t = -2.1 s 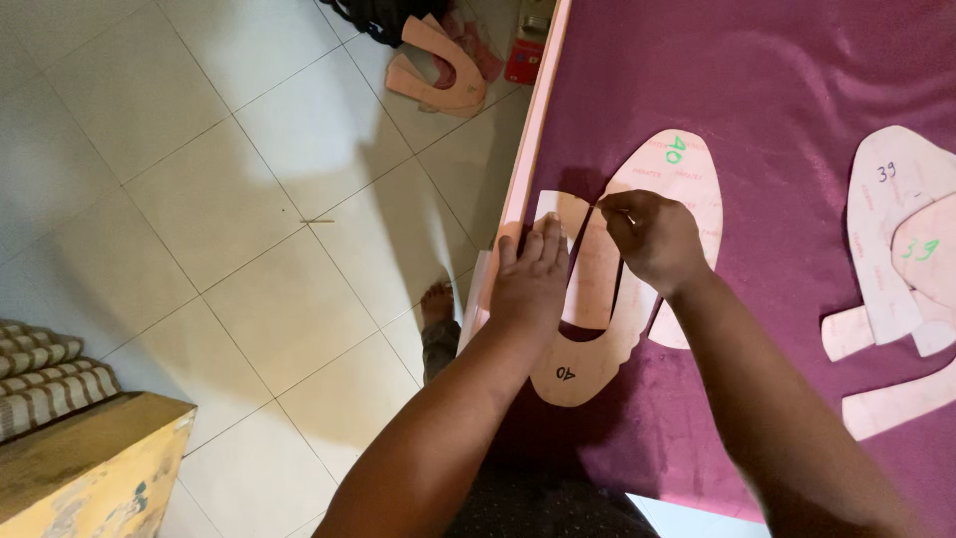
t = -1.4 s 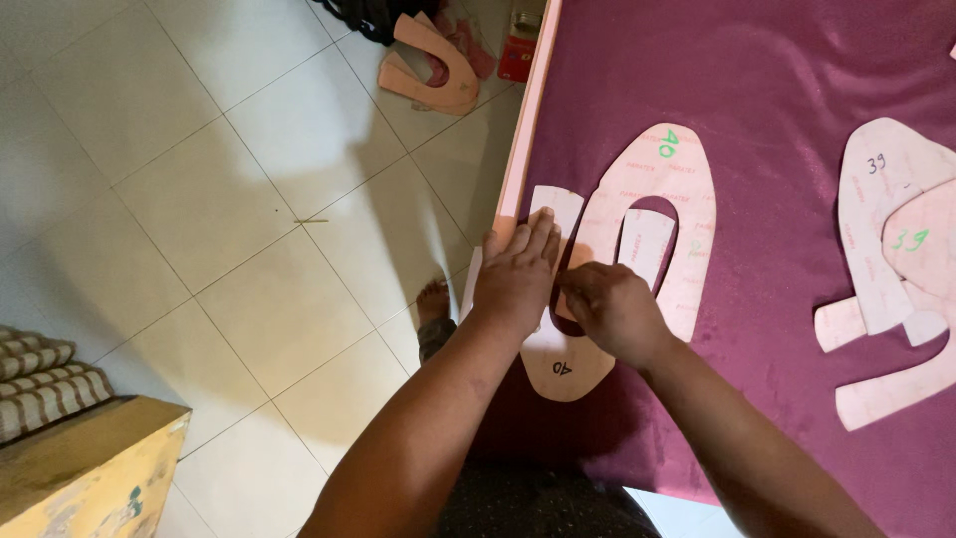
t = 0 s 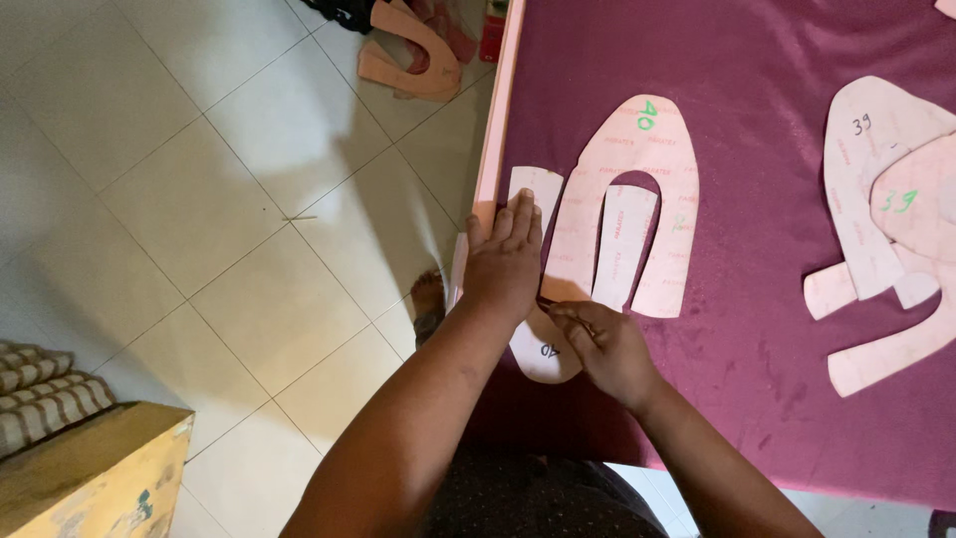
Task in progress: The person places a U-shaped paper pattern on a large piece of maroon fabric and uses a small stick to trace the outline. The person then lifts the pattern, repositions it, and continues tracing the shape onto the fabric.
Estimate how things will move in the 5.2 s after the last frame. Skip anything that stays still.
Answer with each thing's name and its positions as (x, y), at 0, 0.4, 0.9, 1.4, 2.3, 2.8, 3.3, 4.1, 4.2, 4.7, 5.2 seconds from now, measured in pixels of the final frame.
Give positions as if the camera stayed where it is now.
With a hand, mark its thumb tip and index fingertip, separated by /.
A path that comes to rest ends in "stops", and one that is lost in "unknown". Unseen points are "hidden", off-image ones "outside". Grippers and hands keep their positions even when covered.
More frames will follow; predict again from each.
small thin wooden stick: (547, 303) (550, 314) (588, 306) (584, 316) (599, 259) (599, 255) (608, 196) (614, 196) (623, 196) (655, 200) (639, 234)
left hand: (515, 250)/(537, 197) (508, 265)/(530, 205) (497, 274)/(527, 210) (516, 256)/(529, 204) (530, 273)/(562, 235) (522, 278)/(570, 241) (521, 289)/(592, 240) (523, 285)/(592, 238) (522, 278)/(594, 235) (523, 285)/(591, 236) (519, 275)/(594, 232)
right hand: (567, 325)/(558, 311) (572, 331)/(565, 317) (596, 316)/(597, 310) (596, 322)/(596, 312) (612, 260)/(613, 250) (610, 250)/(609, 242) (614, 200)/(612, 190) (620, 199)/(620, 190) (627, 199)/(628, 191) (659, 203)/(660, 192) (647, 246)/(645, 233)

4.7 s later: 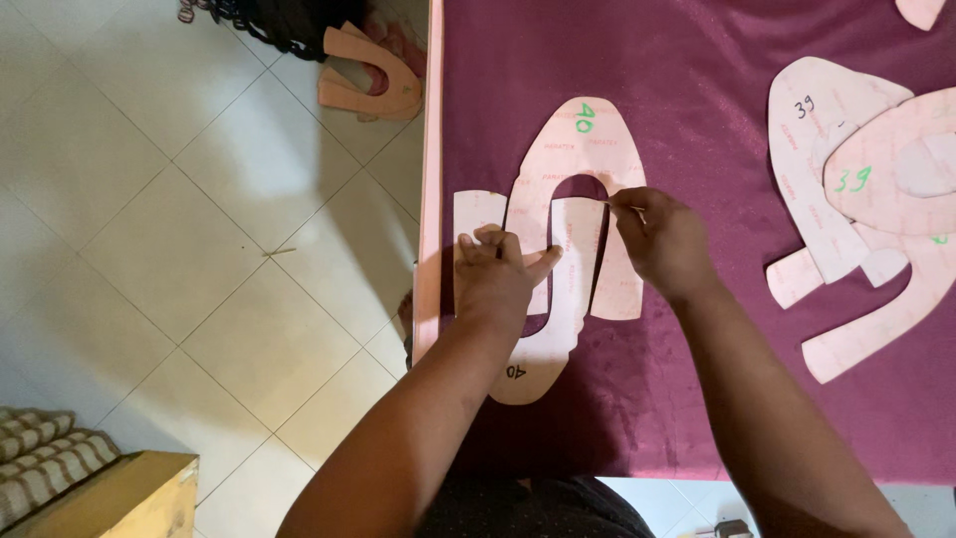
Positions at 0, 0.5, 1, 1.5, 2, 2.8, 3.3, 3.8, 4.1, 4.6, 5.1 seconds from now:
small thin wooden stick: (612, 203) (601, 239) (612, 209) (609, 213) (595, 296) (587, 314) (577, 337) (575, 335) (576, 342) (572, 345) (566, 357)
left hand: (493, 302)/(556, 245) (488, 293)/(558, 241) (489, 298)/(557, 242) (487, 299)/(554, 242) (487, 318)/(553, 244) (520, 340)/(555, 240) stops
right hand: (616, 206)/(617, 194) (611, 250)/(608, 237) (623, 224)/(622, 213) (615, 211)/(615, 203) (603, 316)/(601, 302) (593, 335)/(593, 322) (586, 356)/(585, 341) (582, 356)/(583, 345) (587, 360)/(588, 346) (582, 363)/(581, 352) (571, 384)/(572, 367)

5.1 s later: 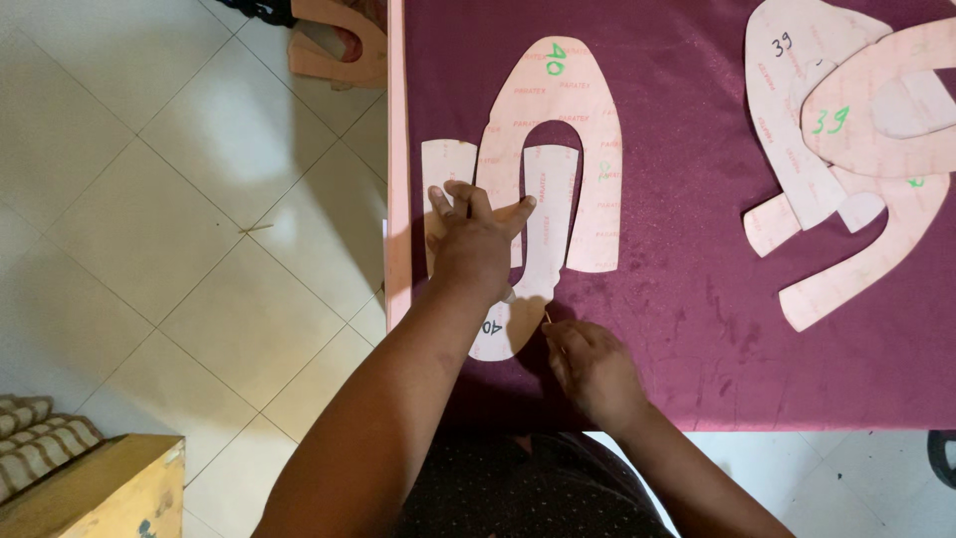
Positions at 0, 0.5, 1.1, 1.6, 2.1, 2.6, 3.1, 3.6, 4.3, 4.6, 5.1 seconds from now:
small thin wooden stick: (547, 317) (543, 325) (533, 338) (509, 359) (492, 350) (477, 346) (481, 349) (482, 349) (548, 322) (526, 326) (547, 297)
left hand: (501, 301)/(531, 197) (504, 302)/(533, 196) (503, 293)/(503, 177) (511, 293)/(469, 229) (515, 290)/(480, 236) (464, 261)/(482, 235) (470, 289)/(478, 244) (474, 297)/(479, 243) stops
right hand: (552, 343)/(552, 327) (552, 342)/(552, 327) (542, 350)/(538, 336) (523, 374)/(523, 360) (515, 372)/(511, 360) (503, 376)/(495, 358) (501, 367)/(493, 353) (500, 369)/(495, 354) (554, 330)/(557, 320) (543, 346)/(543, 338) (559, 327)/(559, 320)

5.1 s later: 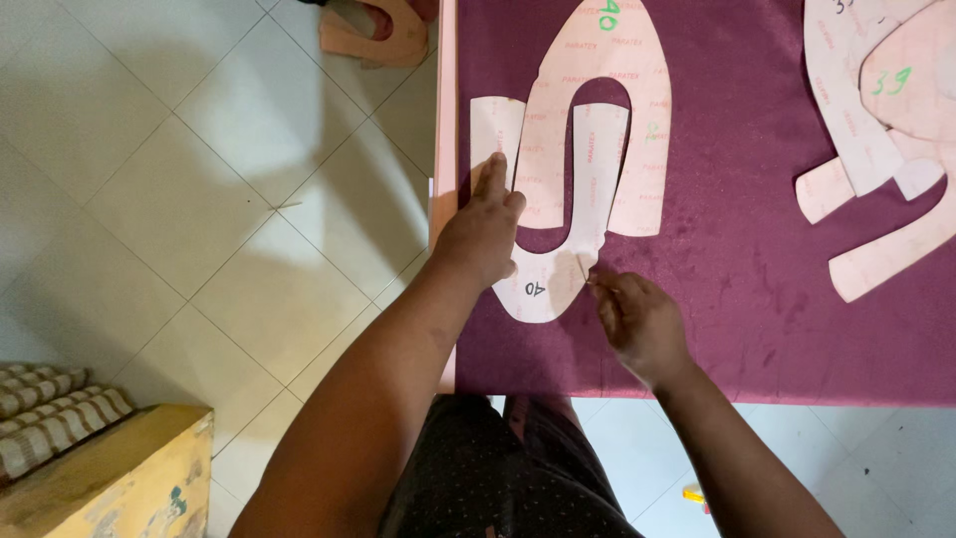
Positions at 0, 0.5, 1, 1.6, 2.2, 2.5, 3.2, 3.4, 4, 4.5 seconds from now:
small thin wooden stick: (583, 267) (570, 292) (498, 289) hidden hidden hidden hidden (668, 200) (878, 180) (641, 252)
pink U-shaped pattern with green 40: (605, 48) (605, 48) (605, 48) (605, 48) (605, 48) (605, 48) (605, 48) (607, 47) outside (934, 35)
left hand: (504, 267)/(512, 211) (505, 267)/(512, 211) (500, 255)/(509, 208) (550, 298)/(546, 269) (565, 301)/(561, 257) (562, 314)/(556, 272) (533, 293)/(531, 254) (513, 302)/(512, 263) (494, 305)/(506, 265) (475, 265)/(463, 254)
right hand: (593, 298)/(594, 291) (582, 314)/(580, 307) (514, 311)/(507, 293) (548, 260)/(531, 249) (511, 270)/(496, 248) (514, 267)/(499, 252) (610, 207)/(583, 192) (636, 210)/(675, 184) (841, 140)/(835, 147) (603, 246)/(597, 231)

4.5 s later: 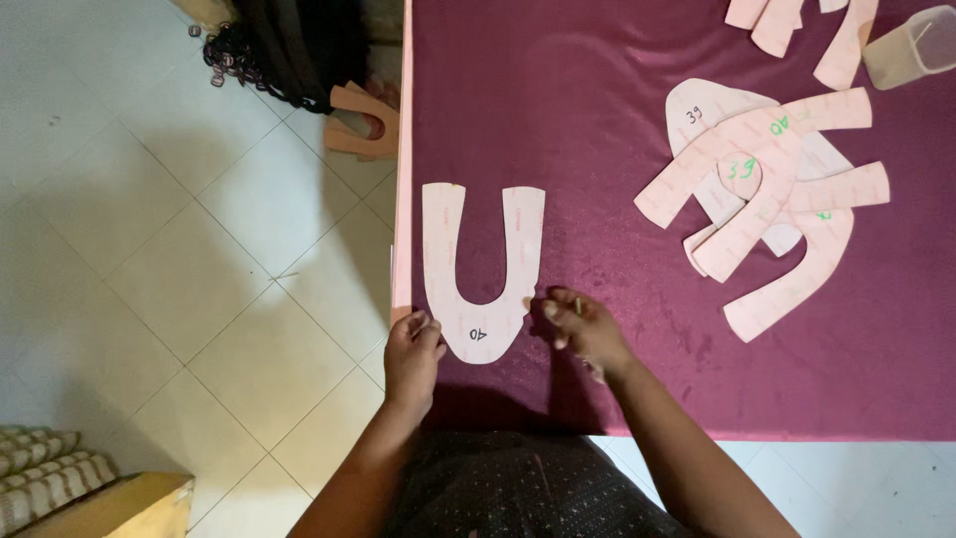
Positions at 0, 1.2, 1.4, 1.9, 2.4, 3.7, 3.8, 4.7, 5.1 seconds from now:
small thin wooden stick: (575, 305) (603, 261) (593, 246) (588, 243) (583, 240) (581, 237) (578, 236) (577, 248) (578, 247)
pale U-shaped pattern with black 40: (478, 321) (527, 175) (520, 159) stops
left hand: (436, 319)/(428, 311) (459, 296)/(442, 265) (473, 303)/(455, 261) (469, 294)/(465, 259) (469, 290)/(452, 258) (474, 298)/(465, 270) (472, 301)/(463, 272) (467, 311)/(460, 288) (466, 312)/(460, 288)
right hand: (540, 299)/(541, 289) (562, 260)/(572, 254) (549, 246)/(567, 235) (562, 239)/(580, 222) (560, 239)/(578, 226) (560, 245)/(586, 210) (552, 247)/(573, 200) (563, 267)/(586, 221) (562, 267)/(586, 219)

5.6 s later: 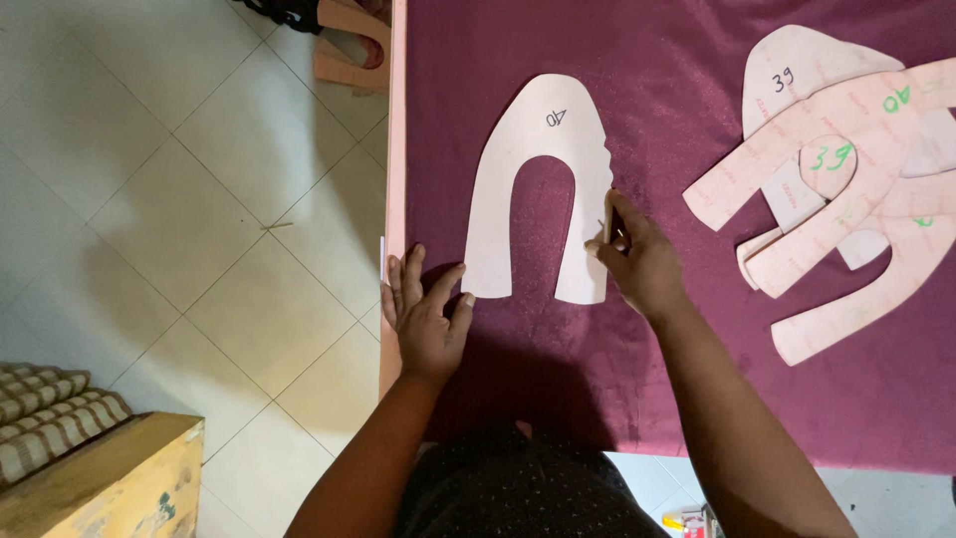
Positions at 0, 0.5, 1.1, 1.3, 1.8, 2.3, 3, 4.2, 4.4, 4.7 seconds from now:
left hand: (472, 298)/(465, 269) (472, 296)/(466, 266) (472, 296)/(466, 266) (471, 296)/(467, 266) (471, 294)/(452, 261) (477, 297)/(462, 267) (476, 298)/(467, 270) (474, 294)/(465, 265) (479, 282)/(461, 265) (538, 260)/(505, 205)
right hand: (585, 246)/(614, 187) (582, 245)/(613, 188) (585, 241)/(616, 185) (586, 242)/(616, 186) (583, 241)/(616, 183) (590, 244)/(619, 189) (587, 242)/(618, 188) (577, 236)/(610, 175) (577, 237)/(603, 183) (576, 231)/(601, 173)

